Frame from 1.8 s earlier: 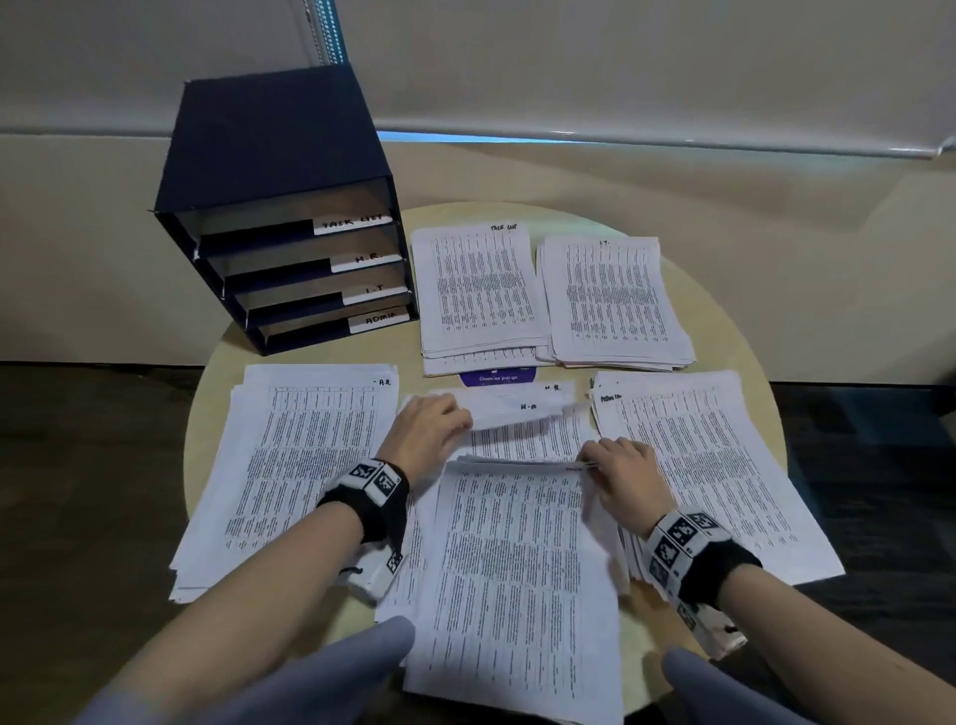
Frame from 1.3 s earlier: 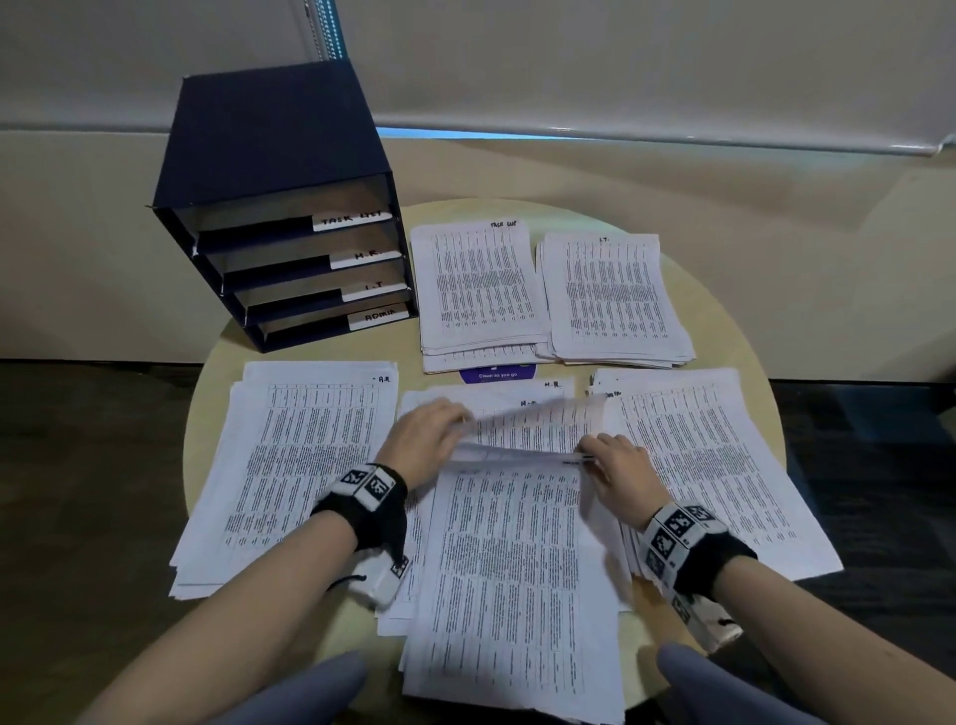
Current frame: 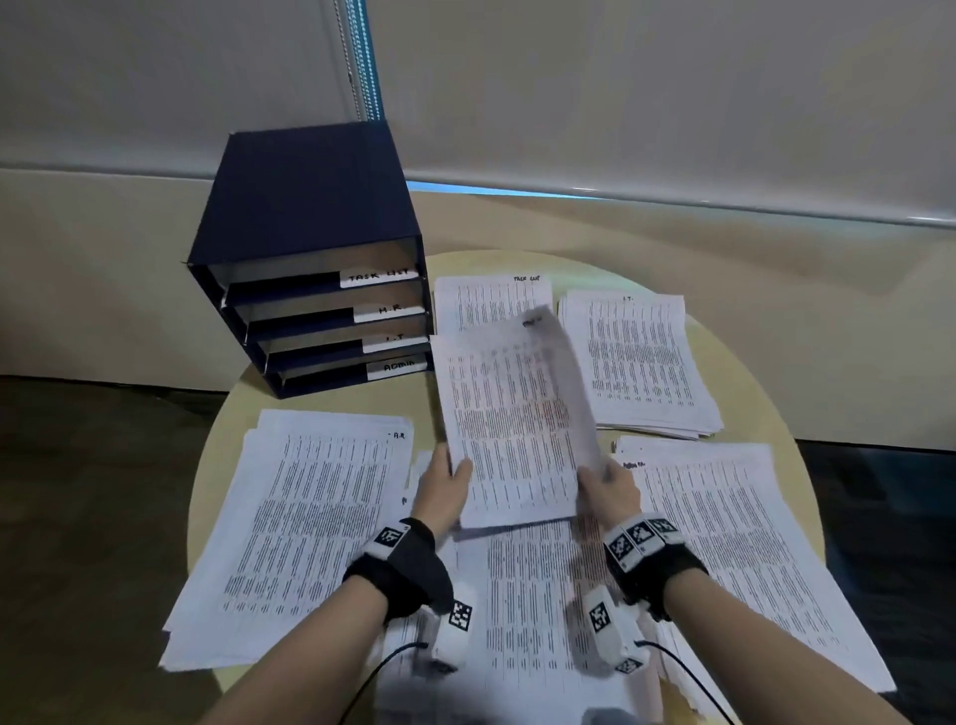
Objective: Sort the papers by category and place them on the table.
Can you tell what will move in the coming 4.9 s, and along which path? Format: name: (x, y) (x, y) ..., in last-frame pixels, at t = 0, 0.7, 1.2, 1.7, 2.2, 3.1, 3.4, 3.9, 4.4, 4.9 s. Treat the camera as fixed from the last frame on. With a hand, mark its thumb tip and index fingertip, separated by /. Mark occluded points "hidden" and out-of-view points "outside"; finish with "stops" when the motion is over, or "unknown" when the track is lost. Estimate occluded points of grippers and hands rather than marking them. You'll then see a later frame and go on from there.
printed sheets marked Task List: (512, 419) (503, 361) stops
printed sheets marked Admin: (523, 601) (523, 601) (539, 628) (568, 665) (558, 685) (558, 669) (561, 679) (551, 675) (586, 681) (585, 687)
printed sheets marked H.R.: hidden hidden hidden hidden hidden hidden hidden (422, 594) (443, 591) (442, 641)
left hand: (466, 454)/(458, 442) (470, 518)/(469, 453) (475, 497)/(474, 470) (423, 486)/(431, 459) (445, 470)/(434, 473) (438, 472)/(445, 469) (436, 483)/(445, 473) (453, 469)/(459, 454) (446, 465)/(452, 447) (458, 514)/(465, 510)
right hand: (585, 468)/(582, 473) (570, 431)/(573, 404) (604, 506)/(616, 483) (653, 523)/(635, 513) (600, 508)/(599, 511) (603, 514)/(605, 491) (622, 519)/(608, 521) (603, 536)/(595, 535) (665, 559)/(661, 550) (655, 565)/(648, 551)

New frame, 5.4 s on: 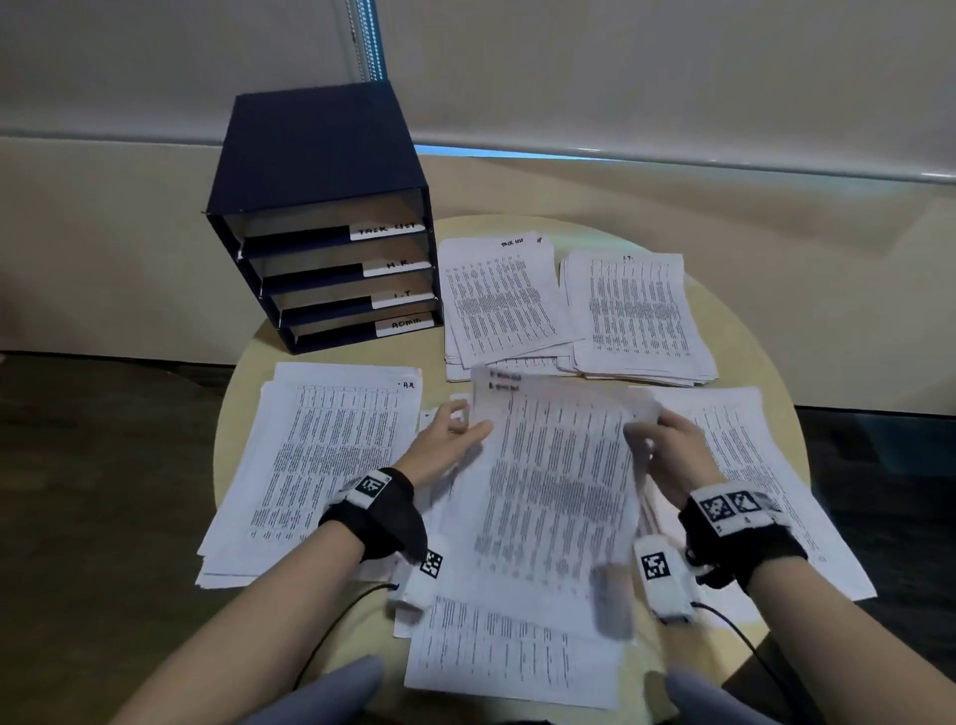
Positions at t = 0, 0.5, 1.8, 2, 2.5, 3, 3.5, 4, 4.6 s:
printed sheets marked Admin: (550, 501) (542, 366) (760, 478) stops
printed sheets marked H.R.: (508, 646) (508, 646) (525, 589) (518, 587) (515, 582) (515, 581) (552, 580) (542, 576) (543, 585)
single printed sheet marked H.R.: hidden hidden hidden hidden hidden hidden (545, 406) (545, 406) (502, 399)
printed sheets marked I.T.: (526, 429) (526, 429) (526, 429) (526, 429) (526, 429) (526, 429) (526, 429) (537, 438) (517, 452)
left hand: (491, 420)/(474, 402) (465, 394)/(457, 379) (475, 460)/(463, 465) (466, 461)/(458, 459) (468, 428)/(456, 448) (471, 427)/(464, 438) (476, 415)/(486, 403) (504, 414)/(503, 431) (437, 355)/(444, 341)
right hand: (624, 437)/(620, 422) (594, 383)/(603, 368) (588, 458)/(595, 454) (579, 468)/(590, 471) (594, 474)/(598, 485) (586, 479)/(589, 480) (612, 462)/(606, 440) (590, 459)/(581, 456) (596, 498)/(585, 495)

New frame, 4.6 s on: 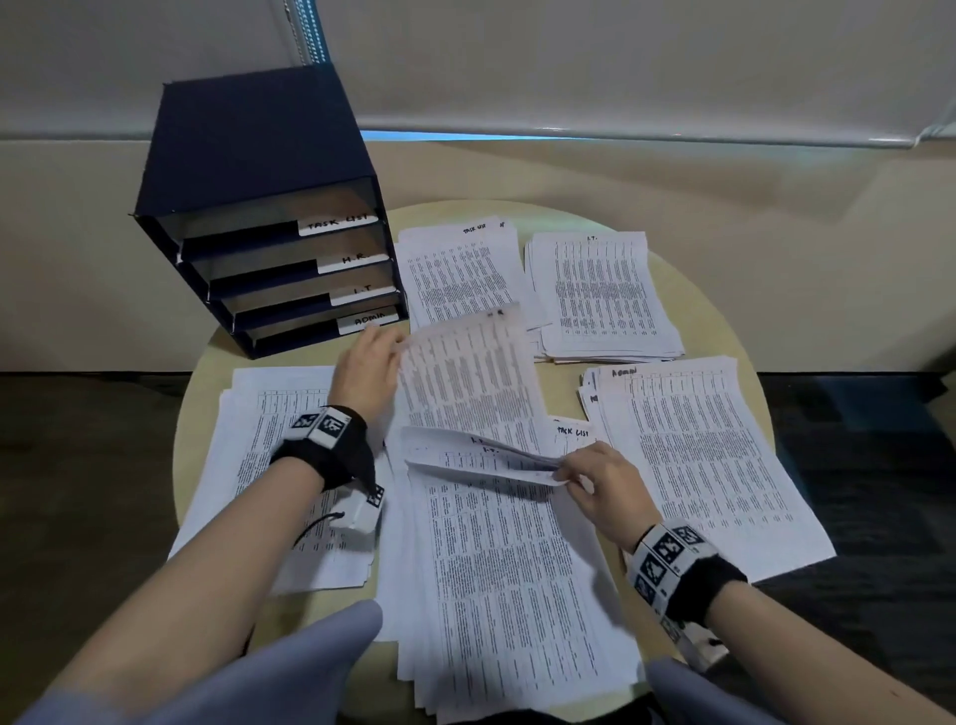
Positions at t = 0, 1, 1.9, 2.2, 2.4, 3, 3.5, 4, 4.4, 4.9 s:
printed sheets marked H.R.: (520, 576) (516, 584) (507, 420) (522, 370) (532, 369) (536, 349) (292, 446) (269, 480) stops
single printed sheet marked H.R.: (468, 392) (394, 228) (509, 301) (522, 290) (561, 274) hidden hidden hidden hidden hidden
printed sheets marked I.T.: (485, 445) (503, 561) stops
left hand: (399, 351)/(406, 336) (267, 261)/(272, 258) (413, 307)/(433, 325) (430, 378)/(424, 322) (479, 383)/(441, 334) (467, 376)/(457, 367) (233, 488)/(228, 483) (391, 435)/(398, 419) (427, 445)/(425, 440) (432, 435)/(414, 445)
right hand: (569, 484)/(557, 482) (574, 470)/(567, 472) (599, 316)/(601, 320) (626, 312)/(639, 306) (632, 316)/(659, 308) (557, 391)/(575, 376) (547, 452)/(552, 424) (551, 431)/(556, 435) (558, 433)/(556, 429) (561, 458)/(569, 430)

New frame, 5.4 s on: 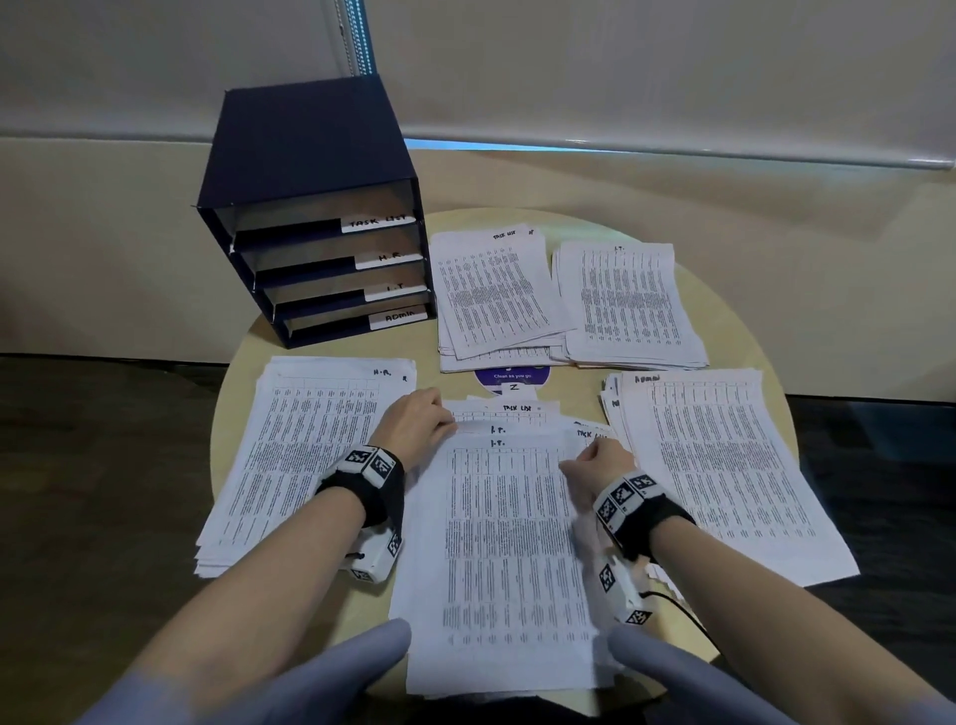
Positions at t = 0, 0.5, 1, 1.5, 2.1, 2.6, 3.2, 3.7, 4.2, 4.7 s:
printed sheets marked I.T.: (508, 550) (529, 553) (525, 570) (531, 566) (519, 569) (516, 573) (532, 574) (541, 574) (542, 574) (531, 572)
left hand: (457, 422)/(452, 422) (448, 425)/(447, 427) (456, 461)/(461, 461) (451, 446)/(444, 437) (464, 428)/(458, 426) (455, 430)/(454, 425) (470, 441)/(467, 437) (503, 454)/(517, 461) (521, 447)/(526, 402) (466, 474)/(487, 469)
right hand: (572, 468)/(582, 463) (594, 452)/(597, 467) (583, 484)/(589, 477) (590, 476)/(597, 472) (579, 470)/(579, 466) (572, 476)/(577, 479) (607, 486)/(608, 484) (611, 482)/(602, 479) (609, 480)/(595, 477) (588, 481)/(575, 477)

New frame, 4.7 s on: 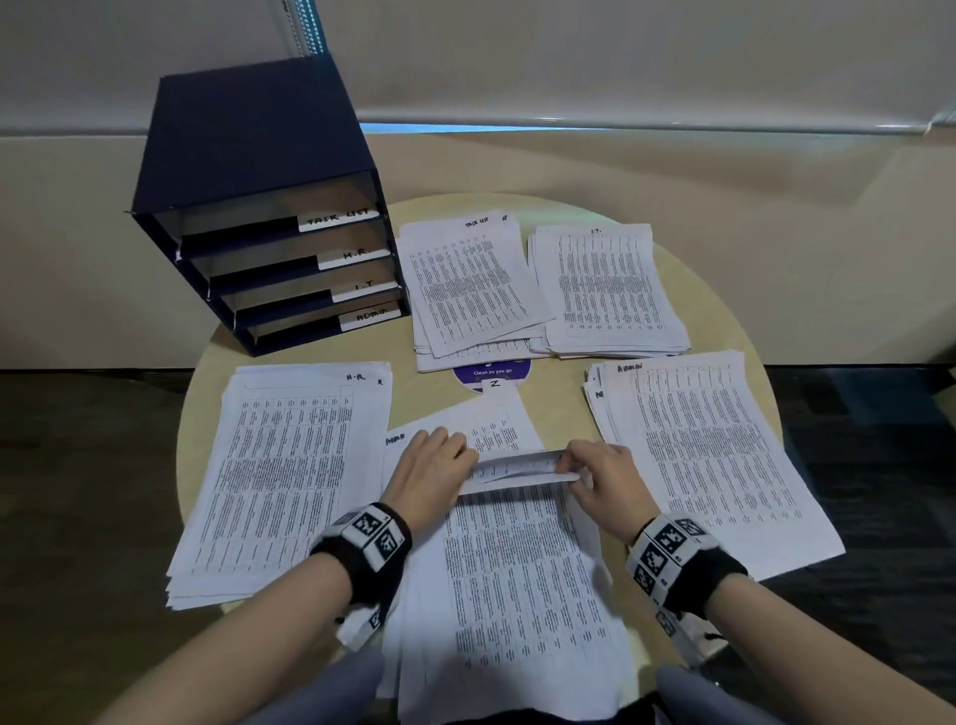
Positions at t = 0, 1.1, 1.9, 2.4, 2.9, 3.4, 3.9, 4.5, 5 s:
printed sheets marked I.T.: (520, 580) (540, 569) (505, 316) (484, 315) (595, 270) (601, 287) stops
printed sheets marked H.R.: (517, 523) (517, 523) (517, 523) (517, 523) (517, 523) (524, 549) (541, 560) (538, 595) (538, 602)
left hand: (449, 480)/(469, 473) (471, 447)/(477, 436) (429, 303)/(421, 288) (437, 351)/(424, 347) (471, 402)/(478, 402) (465, 454)/(461, 448) (473, 449)/(447, 458) (449, 470)/(446, 461) (464, 467)/(469, 468)
right hand: (574, 479)/(561, 477) (602, 459)/(592, 461) (579, 285)/(592, 280) (535, 362)/(544, 343) (656, 326)/(650, 325) (564, 429)/(562, 431) (571, 446)/(582, 448) (581, 498)/(576, 495) (591, 490)/(588, 497)

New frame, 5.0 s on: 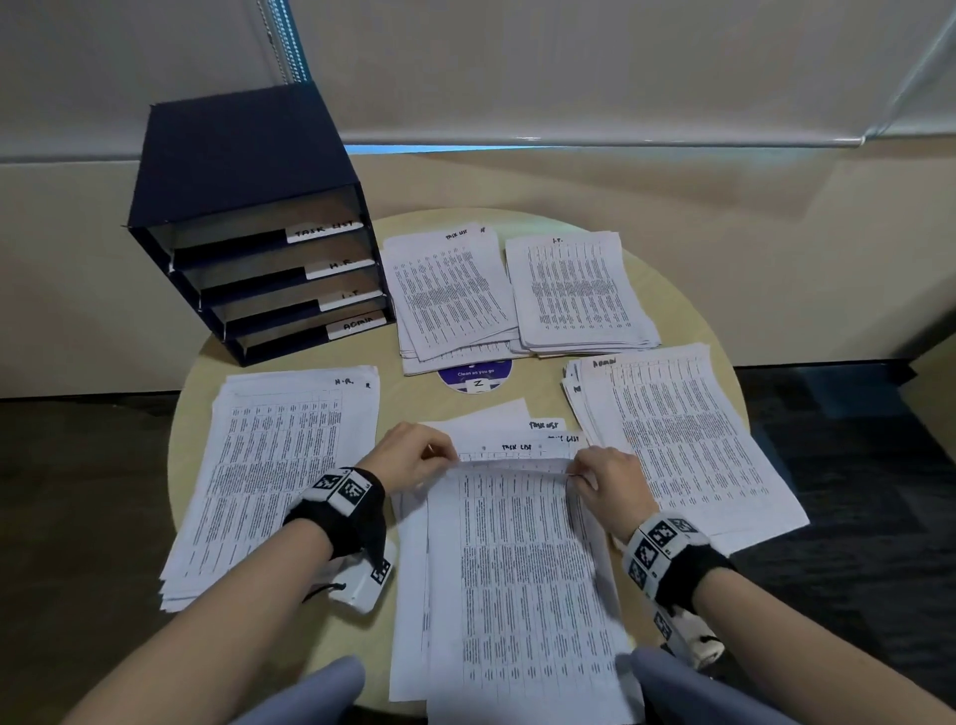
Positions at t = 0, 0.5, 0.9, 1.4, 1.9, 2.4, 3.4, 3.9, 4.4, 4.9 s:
printed sheets marked H.R.: (526, 583) (533, 583) (535, 584) (532, 584) (522, 573) (506, 425) (317, 371) (250, 491) (262, 490) (262, 490)
printed sheets marked Task List: (508, 448) (516, 461) (519, 453) (519, 453) (519, 453) (519, 453) (501, 553) (501, 553) (509, 570) (506, 568)
left hand: (451, 459)/(456, 460) (437, 450)/(446, 452) (444, 447)/(464, 445) (451, 461)/(461, 416) (450, 481)/(453, 474) (428, 349)/(425, 347) (237, 395)/(239, 375) (348, 416)/(348, 392) (461, 440)/(460, 443) (473, 455)/(458, 463)
right hand: (572, 475)/(570, 482) (588, 481)/(581, 486) (592, 483)/(582, 485) (583, 485)/(572, 485) (576, 477)/(563, 461) (569, 384)/(565, 365) (555, 442)/(550, 433) (550, 431)/(546, 426) (560, 479)/(565, 481) (562, 466)/(559, 468)

